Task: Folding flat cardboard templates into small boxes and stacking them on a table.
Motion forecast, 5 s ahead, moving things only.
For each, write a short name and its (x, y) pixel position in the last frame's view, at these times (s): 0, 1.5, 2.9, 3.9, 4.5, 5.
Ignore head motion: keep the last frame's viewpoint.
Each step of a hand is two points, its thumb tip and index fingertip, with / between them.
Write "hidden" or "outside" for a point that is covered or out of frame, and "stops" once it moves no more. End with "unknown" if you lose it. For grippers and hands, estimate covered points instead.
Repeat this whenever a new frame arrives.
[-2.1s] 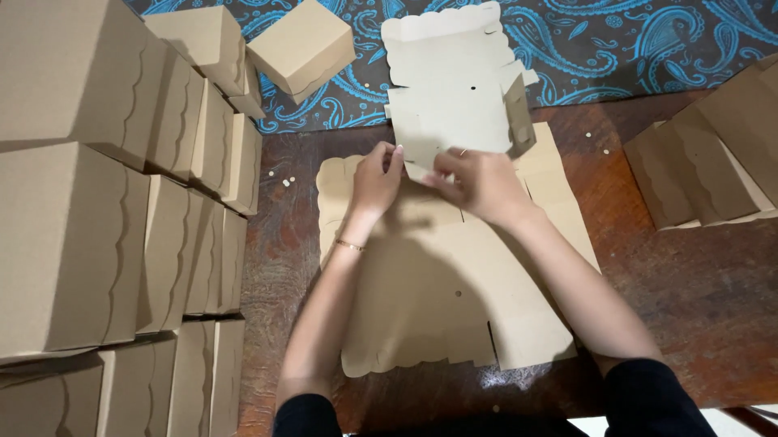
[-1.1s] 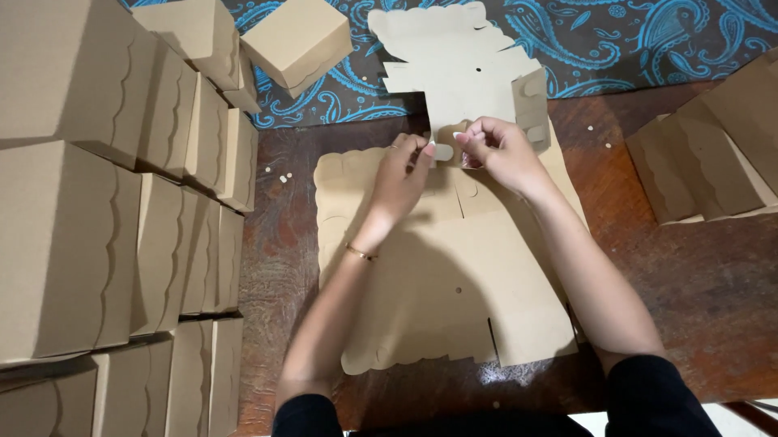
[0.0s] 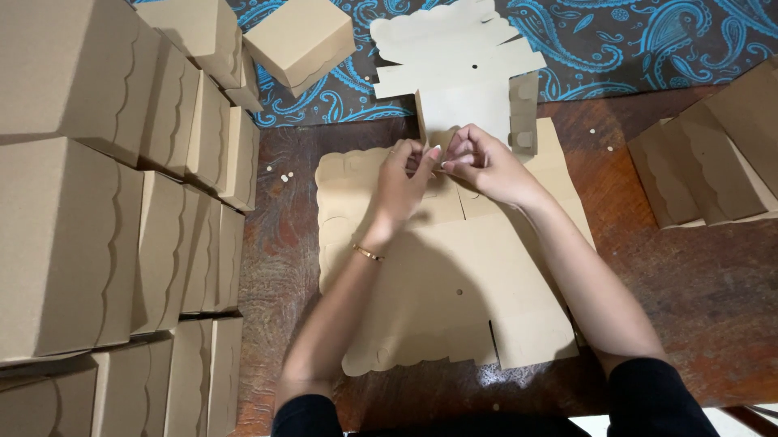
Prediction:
scalloped cardboard box template: (468, 85) (462, 87) (483, 105) (435, 136) (387, 167) (399, 156)
left hand: (435, 150)/(430, 157) (444, 162)/(423, 166) (415, 176)/(406, 199) (407, 135)/(405, 157) (392, 130)/(403, 157) (422, 131)/(424, 133)
right hand: (447, 170)/(447, 151) (445, 165)/(439, 159) (562, 84)/(561, 91) (506, 132)/(478, 88) (447, 187)/(431, 157) (469, 145)/(484, 146)

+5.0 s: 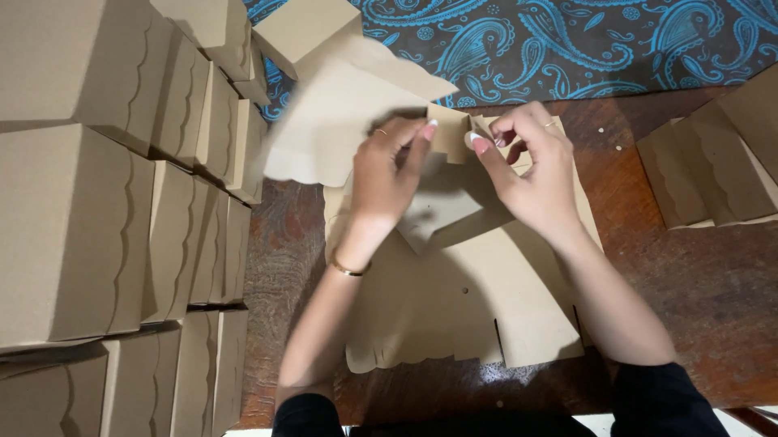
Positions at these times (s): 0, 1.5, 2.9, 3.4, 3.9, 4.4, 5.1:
scalloped cardboard box template: (407, 152) (417, 153) (428, 177) (448, 140) (450, 138) (456, 149) (453, 139)
left hand: (430, 127)/(433, 129) (444, 145)/(435, 121) (457, 169)/(449, 147) (422, 165)/(426, 148) (397, 134)/(369, 99) (376, 204)/(360, 200) (376, 145)/(366, 171)
right hand: (477, 142)/(493, 143) (473, 135)/(483, 143) (475, 145)/(480, 145) (497, 146)/(503, 111) (500, 139)/(537, 70) (492, 141)/(535, 67) (416, 232)/(393, 202)

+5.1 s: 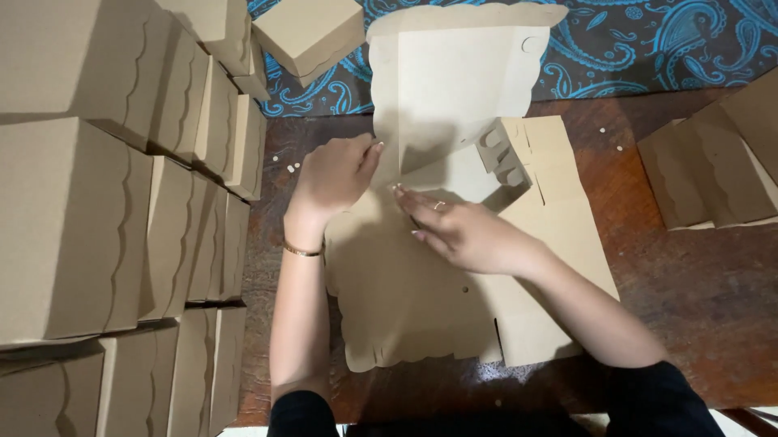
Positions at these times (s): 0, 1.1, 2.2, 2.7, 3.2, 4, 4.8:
scalloped cardboard box template: (456, 140) (417, 141) (481, 119) (486, 153) (496, 156) (484, 151) (484, 151)
left hand: (377, 144)/(367, 170) (427, 163)/(418, 160) (453, 169)/(414, 192) (432, 156)/(421, 141) (457, 156)/(440, 144) (455, 148)/(447, 152) (446, 147)/(439, 150)
right hand: (417, 232)/(395, 202) (396, 226)/(403, 208) (466, 144)/(460, 151) (460, 148)/(459, 153) (500, 147)/(510, 165) (481, 151)/(484, 133) (466, 148)/(477, 146)

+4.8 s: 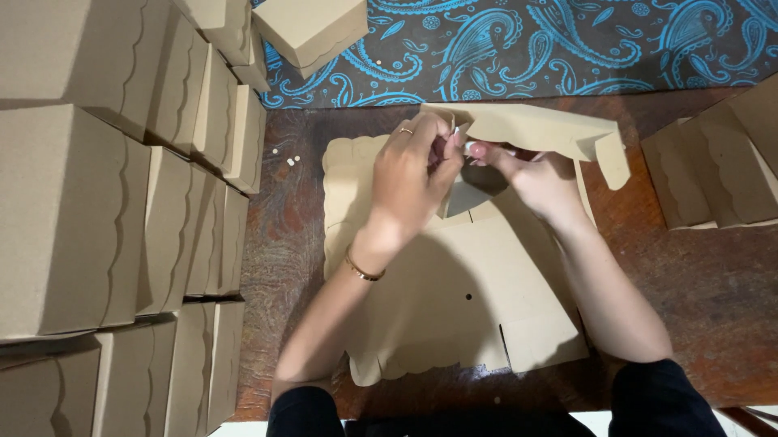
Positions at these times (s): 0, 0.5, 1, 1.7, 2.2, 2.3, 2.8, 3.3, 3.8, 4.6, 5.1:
scalloped cardboard box template: (489, 146) (487, 145) (503, 128) (502, 153) (496, 156) (495, 156) (498, 158) (470, 146) (430, 143) (485, 94) (483, 100)
left hand: (451, 141)/(443, 144) (448, 137)/(437, 143) (473, 150)/(460, 155) (493, 160)/(487, 105) (492, 175)/(484, 120) (491, 178)/(484, 121) (485, 183)/(484, 126) (445, 146)/(439, 105) (398, 121)/(413, 96) (423, 117)/(430, 128) (428, 120)/(419, 103)
right hand: (470, 142)/(481, 141) (493, 145)/(487, 154) (488, 143)/(476, 139) (485, 138)/(480, 152) (500, 167)/(495, 177) (492, 162)/(489, 173) (463, 138)/(465, 155) (487, 149)/(466, 147) (513, 124)/(536, 77) (550, 124)/(531, 75) (492, 134)/(483, 125)

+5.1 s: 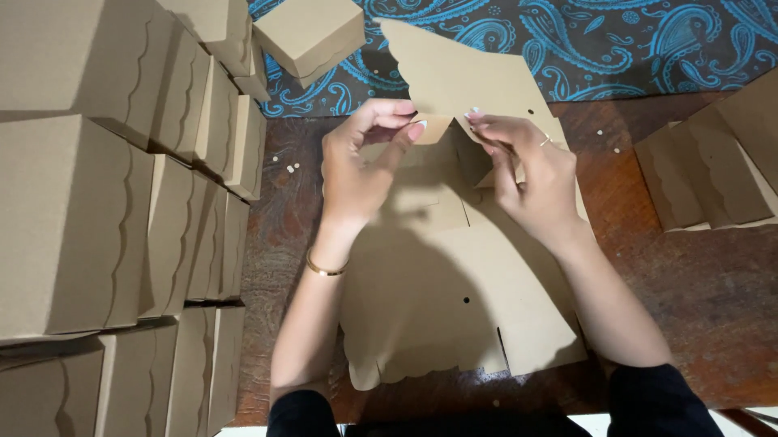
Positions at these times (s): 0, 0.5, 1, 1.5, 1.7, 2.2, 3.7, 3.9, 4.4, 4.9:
scalloped cardboard box template: (474, 107) (486, 101) (475, 104) (474, 108) (474, 109) (467, 106) (453, 212) (453, 212) (449, 202) (462, 195)
left hand: (422, 127)/(413, 111) (452, 132)/(444, 128) (438, 136)/(427, 143) (448, 141)/(450, 145) (450, 143)/(451, 151) (453, 146)/(452, 151) (446, 141)/(462, 119) (469, 149)/(463, 127) (423, 163)/(466, 112) (419, 171)/(442, 124)
right hand: (484, 140)/(475, 131) (494, 132)/(504, 140) (483, 142)/(492, 139) (476, 145)/(488, 142) (474, 148)/(486, 146) (474, 148)/(476, 148) (482, 156)/(494, 134) (490, 158)/(491, 145) (490, 147)/(497, 140) (528, 138)/(545, 161)

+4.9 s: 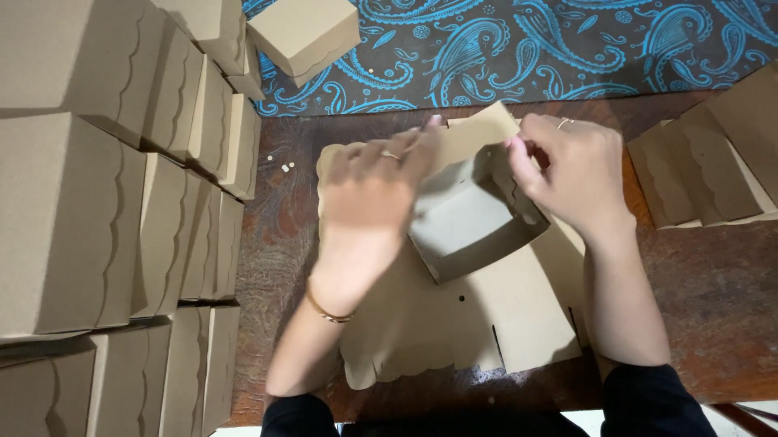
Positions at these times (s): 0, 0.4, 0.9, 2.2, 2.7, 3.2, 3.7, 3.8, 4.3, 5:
scalloped cardboard box template: (456, 194) (457, 189) (453, 173) (468, 113) (467, 113) (462, 110) (452, 116) (454, 115) (453, 116) (461, 117)
left hand: (413, 170)/(435, 123) (376, 167)/(375, 125) (368, 159)/(378, 133) (447, 141)/(448, 139) (454, 150)/(452, 144) (453, 152)/(452, 149) (459, 154)/(451, 161) stops
right hand: (521, 137)/(538, 160) (515, 130)/(540, 146) (516, 120)/(543, 149) (482, 129)/(493, 122) (486, 128)/(499, 120) (487, 128)/(483, 124) (496, 119)/(487, 128) (491, 119)/(487, 129) (483, 130)/(480, 129) (480, 127)/(475, 128)

